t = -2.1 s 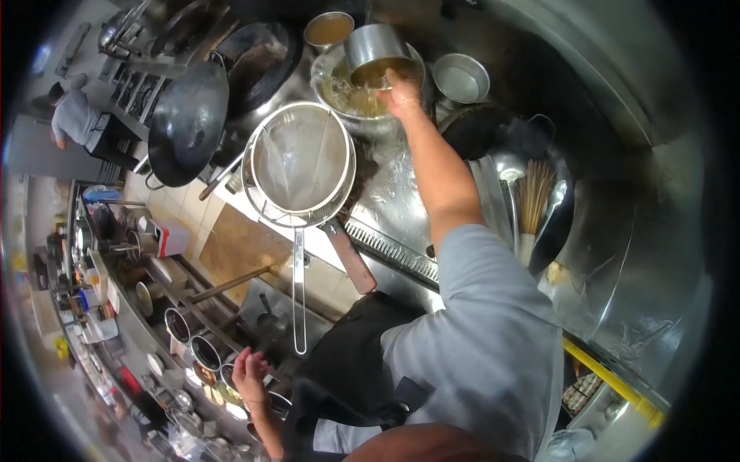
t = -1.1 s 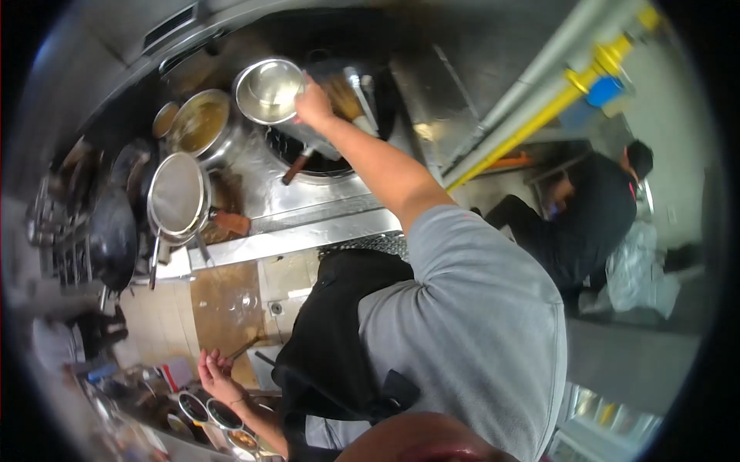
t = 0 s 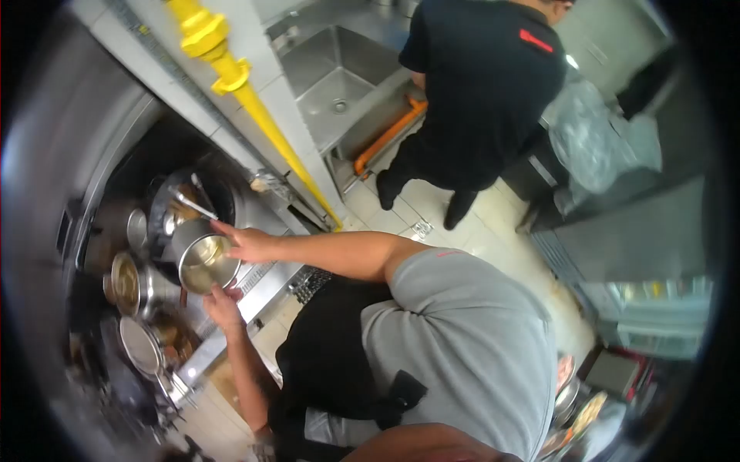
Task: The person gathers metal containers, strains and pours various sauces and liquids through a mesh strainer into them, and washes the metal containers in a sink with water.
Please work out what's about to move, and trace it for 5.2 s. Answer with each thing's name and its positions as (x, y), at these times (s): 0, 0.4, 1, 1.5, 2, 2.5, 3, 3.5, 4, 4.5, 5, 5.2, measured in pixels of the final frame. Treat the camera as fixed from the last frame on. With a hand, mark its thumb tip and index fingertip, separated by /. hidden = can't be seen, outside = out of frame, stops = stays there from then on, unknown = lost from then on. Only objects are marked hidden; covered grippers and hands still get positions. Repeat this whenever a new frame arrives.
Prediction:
small steel container: (207, 259) (221, 285) (221, 300) (226, 302) (225, 279) (256, 251) (264, 239) (249, 247) (259, 244) (367, 178) (361, 104) (345, 95)
left hand: (214, 282)/(220, 281) (226, 310)/(235, 308) (229, 322)/(237, 320) (234, 322)/(241, 321) (233, 306)/(240, 307) (257, 277)/(262, 275) (260, 268)/(266, 270) (249, 272)/(257, 273) (256, 271)/(260, 272) (345, 197)/(346, 200) (362, 135)/(365, 117) (354, 114)/(354, 110)
right hand: (232, 250)/(218, 218) (330, 223)/(317, 209) (419, 246)/(417, 237) (432, 245)/(432, 238) (448, 288)/(454, 283) (463, 313)/(461, 317) (460, 313)/(458, 315) (451, 304)/(449, 301) (447, 287)/(446, 282) (388, 196)/(390, 177) (383, 112)/(378, 116) (363, 95)/(364, 103)

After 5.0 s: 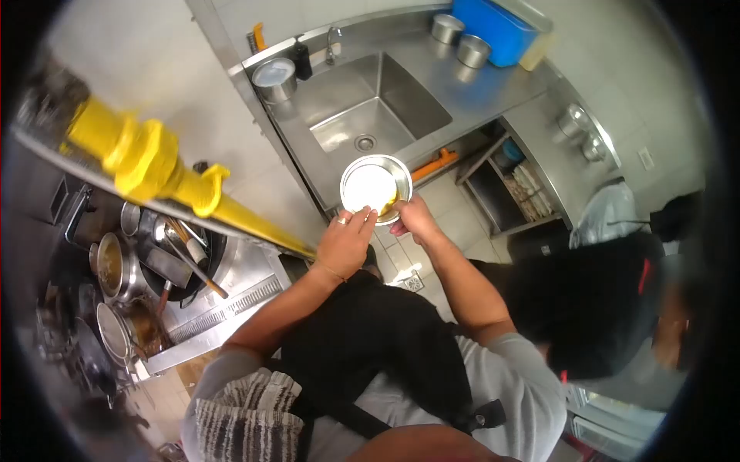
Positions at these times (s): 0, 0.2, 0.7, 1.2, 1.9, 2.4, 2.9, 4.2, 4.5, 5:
small steel container: (376, 189) (363, 164) (352, 128) (358, 84) (356, 107) (374, 113) (352, 115) (363, 110) (371, 112) (358, 105)
light blue sponge: (274, 73) (274, 73) (274, 73) (274, 73) (276, 64) (362, 112) hidden (370, 93) (370, 103) (366, 111)
left hand: (365, 235)/(374, 214) (366, 197)/(367, 190) (364, 147)/(363, 144) (362, 79)/(358, 80) (351, 94)/(351, 94) (361, 112)/(362, 118) (350, 113)/(353, 112) (347, 108)/(351, 119) (359, 90)/(357, 100) (350, 93)/(333, 118)
right hand: (399, 201)/(393, 200) (384, 169)/(382, 175) (364, 57)/(358, 72) (328, 63)/(324, 62) (283, 68)/(281, 62) (354, 112)/(354, 116) (358, 104)/(357, 102) (367, 91)/(367, 96) (371, 103)/(367, 108) (370, 113)/(365, 110)

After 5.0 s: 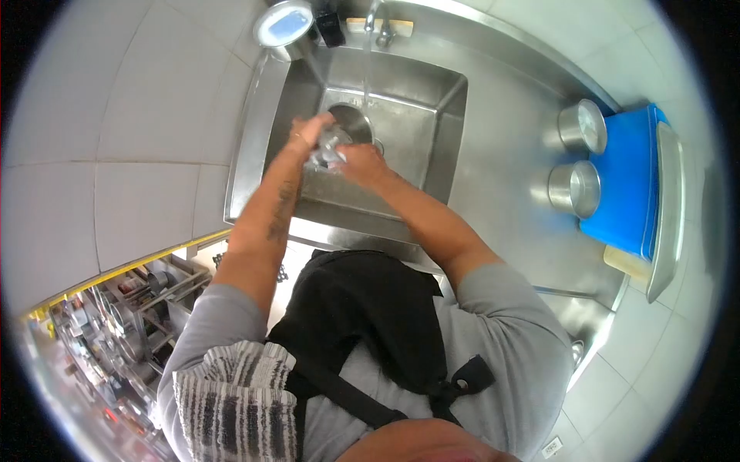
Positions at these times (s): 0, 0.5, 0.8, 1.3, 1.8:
small steel container: (343, 133) (349, 132) (357, 128) (379, 139) (349, 137)
light blue sponge: (334, 155) (345, 152) (345, 143) hidden hidden
left hand: (334, 117)/(309, 124) (343, 116)/(328, 121) (348, 119)/(333, 125) (361, 128)/(348, 130) (341, 130)/(321, 118)
right hand: (335, 161)/(339, 150) (345, 151)/(349, 145) (348, 151)/(353, 145) (355, 128)/(350, 133) (338, 150)/(332, 146)

